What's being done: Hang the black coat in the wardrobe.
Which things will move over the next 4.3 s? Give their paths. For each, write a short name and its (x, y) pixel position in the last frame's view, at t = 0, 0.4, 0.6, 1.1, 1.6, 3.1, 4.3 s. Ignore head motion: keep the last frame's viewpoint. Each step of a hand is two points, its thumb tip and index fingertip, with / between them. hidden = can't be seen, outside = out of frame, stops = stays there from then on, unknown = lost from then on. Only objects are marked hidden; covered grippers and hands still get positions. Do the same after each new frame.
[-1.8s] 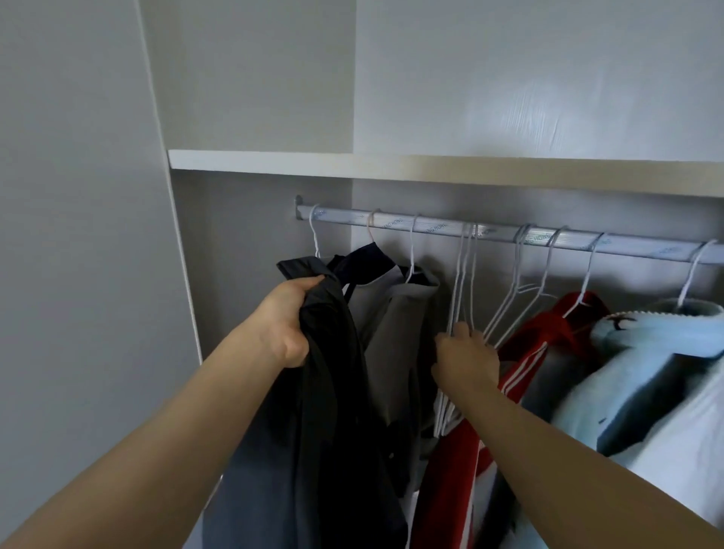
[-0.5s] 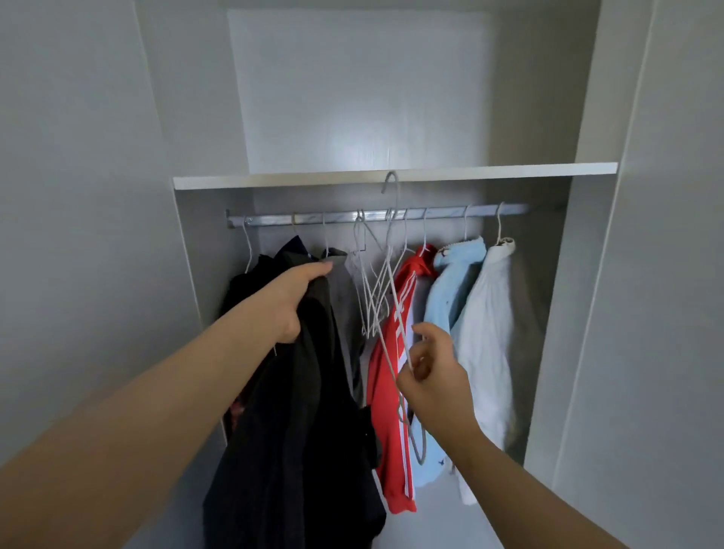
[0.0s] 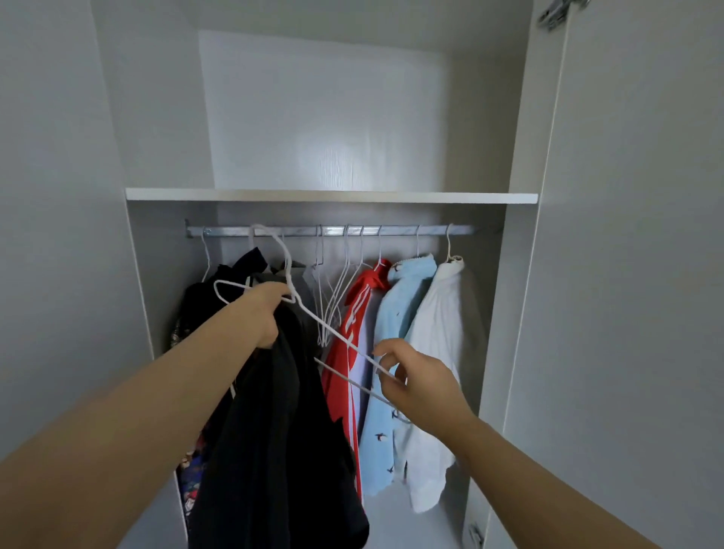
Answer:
black coat: (277, 436) (348, 440) (341, 436) (282, 423) (234, 429) (317, 394) (308, 437)
white wire hanger: (311, 334) (384, 348) (417, 348) (444, 373) (402, 382) (390, 273) (333, 360)
left hand: (301, 294)/(301, 308) (372, 262)/(357, 311) (334, 294)/(334, 308) (281, 272)/(279, 278) (257, 270)/(259, 272) (352, 251)/(331, 229) (277, 319)/(268, 310)
right hand: (380, 373)/(369, 351) (369, 298)/(369, 326) (420, 289)/(412, 312) (435, 323)/(443, 351) (396, 336)/(402, 364) (371, 379)/(388, 355) (426, 318)/(421, 333)

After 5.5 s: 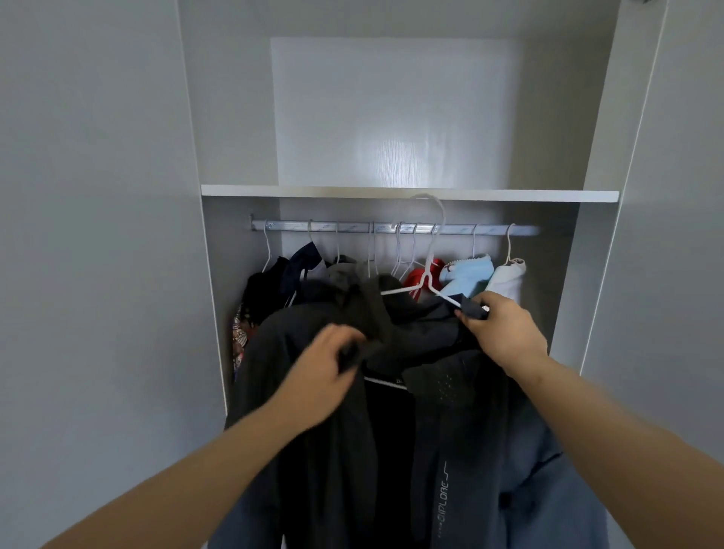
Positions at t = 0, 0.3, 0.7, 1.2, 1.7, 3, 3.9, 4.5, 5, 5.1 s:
black coat: (402, 430) (404, 436) (418, 456) (454, 428) (390, 395) (316, 303) (325, 302) (343, 311) stops
white wire hanger: (421, 317) (419, 317) (417, 321) (454, 350) (379, 332) (330, 265) (343, 260) (347, 252) (347, 252) hidden
gray jacket: (360, 289) (360, 289) (360, 289) (360, 289) (360, 289) (296, 299) (305, 300) (311, 294) hidden hidden
left hand: (362, 362)/(375, 344) (366, 317)/(361, 272) (377, 308)/(370, 304) (375, 334)/(379, 328) (317, 311)/(326, 310) (304, 286)/(308, 286) (315, 292)/(310, 273) (350, 281)/(354, 277) (454, 347)/(459, 347) (490, 390)/(495, 391)
right hand: (461, 307)/(466, 310) (446, 319)/(458, 321) (434, 327)/(449, 350) (457, 371)/(454, 383) (375, 354)/(367, 359) (337, 286)/(329, 290) (343, 273)/(351, 276) (371, 293)/(371, 290) (472, 363)/(469, 355) (512, 417)/(509, 409)

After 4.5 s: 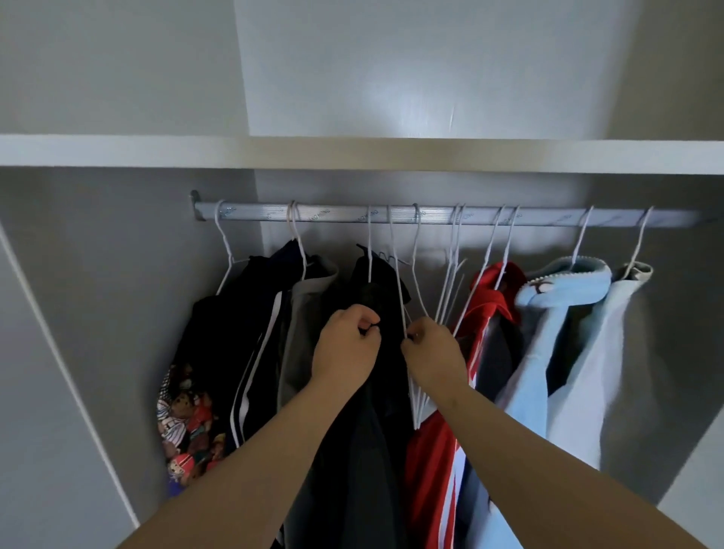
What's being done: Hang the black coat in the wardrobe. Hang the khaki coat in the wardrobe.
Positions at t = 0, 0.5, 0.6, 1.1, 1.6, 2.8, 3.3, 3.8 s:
left hand: (372, 324)/(378, 316) (617, 516)/(648, 538) outside unknown
right hand: (408, 339)/(407, 329) outside/(648, 531) outside unknown

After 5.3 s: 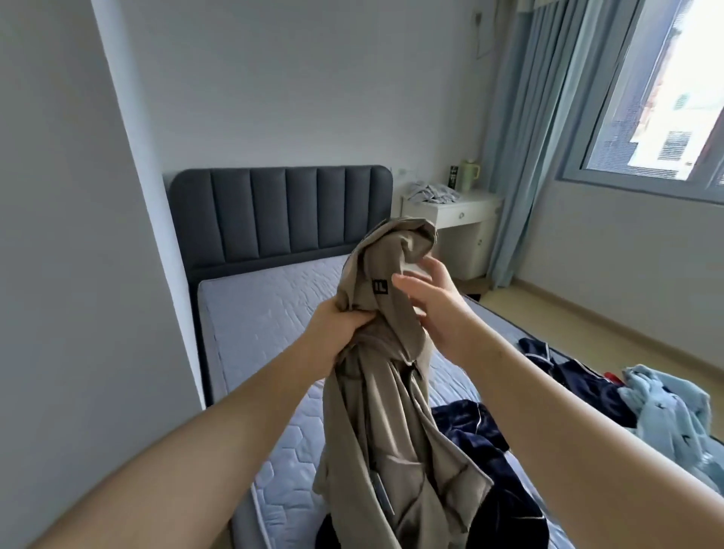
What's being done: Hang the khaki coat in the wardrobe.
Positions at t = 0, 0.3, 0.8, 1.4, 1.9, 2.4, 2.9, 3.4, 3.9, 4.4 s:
khaki coat: (385, 396) (364, 386) (381, 374) (361, 374) (354, 388) (360, 375) (351, 374) (316, 363) (334, 400) (186, 546)
left hand: (375, 311)/(378, 303) (396, 240)/(400, 247) (381, 301)/(360, 265) (315, 244)/(329, 241) (360, 239)/(371, 241) (328, 290)/(309, 296) (299, 292)/(302, 290) (336, 183)/(342, 179) (322, 307)/(291, 261) (110, 385)/(112, 397)
right hand: (386, 278)/(399, 260) (379, 333)/(382, 323) (389, 261)/(388, 263) (375, 331)/(388, 325) (354, 324)/(357, 300) (388, 273)/(393, 264) (371, 282)/(380, 269) (335, 314)/(356, 273) (357, 256)/(341, 251) (132, 429)/(164, 371)

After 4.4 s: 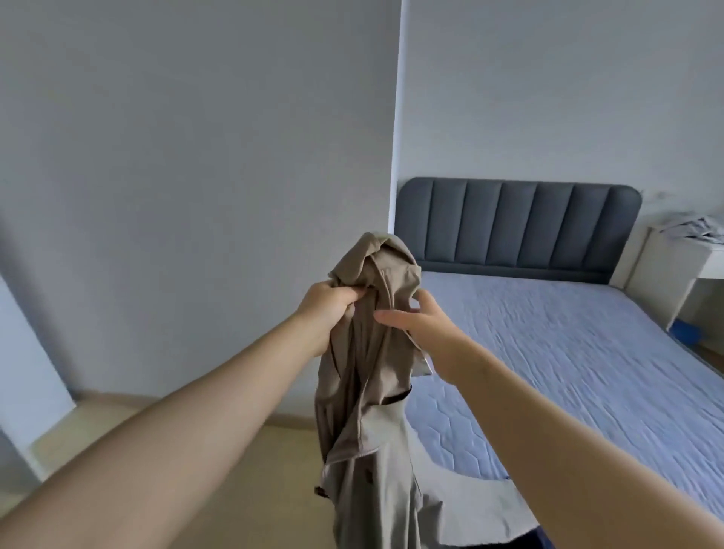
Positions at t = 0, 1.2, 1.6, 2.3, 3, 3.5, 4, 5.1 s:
khaki coat: (373, 402) outside outside outside outside outside outside outside
left hand: (365, 292)/(365, 297) outside outside outside outside outside outside outside
right hand: (372, 315)/(389, 296) outside outside outside outside outside outside outside

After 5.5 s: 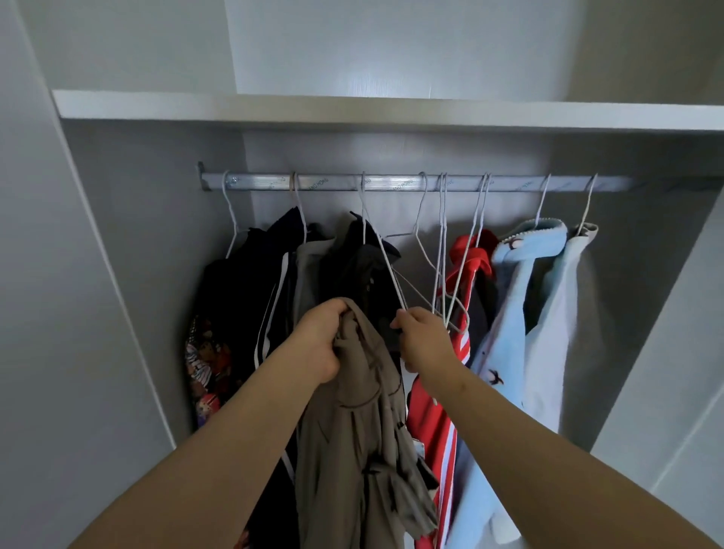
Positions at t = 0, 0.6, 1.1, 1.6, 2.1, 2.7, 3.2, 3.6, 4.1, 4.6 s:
khaki coat: (360, 436) outside outside (362, 408) (362, 413) (371, 425) (365, 410) (382, 405) (403, 413) (381, 443)
white wire hanger: (390, 277) (430, 328) (401, 308) (392, 269) (385, 278) (387, 310) (384, 308) (402, 306) (404, 308) (376, 316)
bunch of empty white hangers: (443, 272) (443, 272) (443, 272) (443, 272) (443, 272) (447, 277) (453, 286) (461, 295) (488, 293) (494, 286)
left hand: (355, 307)/(371, 321) (423, 406)/(449, 426) (400, 378)/(418, 393) (373, 296)/(387, 302) (397, 278)/(392, 294) (378, 294)/(383, 312) (381, 284)/(386, 309) (387, 281)/(395, 301) (396, 274)/(393, 293) (364, 295)/(370, 309)
right hand: (399, 311)/(394, 328) (489, 417)/(463, 419) (444, 370)/(430, 391) (408, 312)/(396, 316) (407, 335)/(391, 337) (437, 339)/(445, 340) (454, 308)/(441, 282) (475, 287)/(457, 277) (503, 271)/(482, 264) (531, 263)/(503, 259)

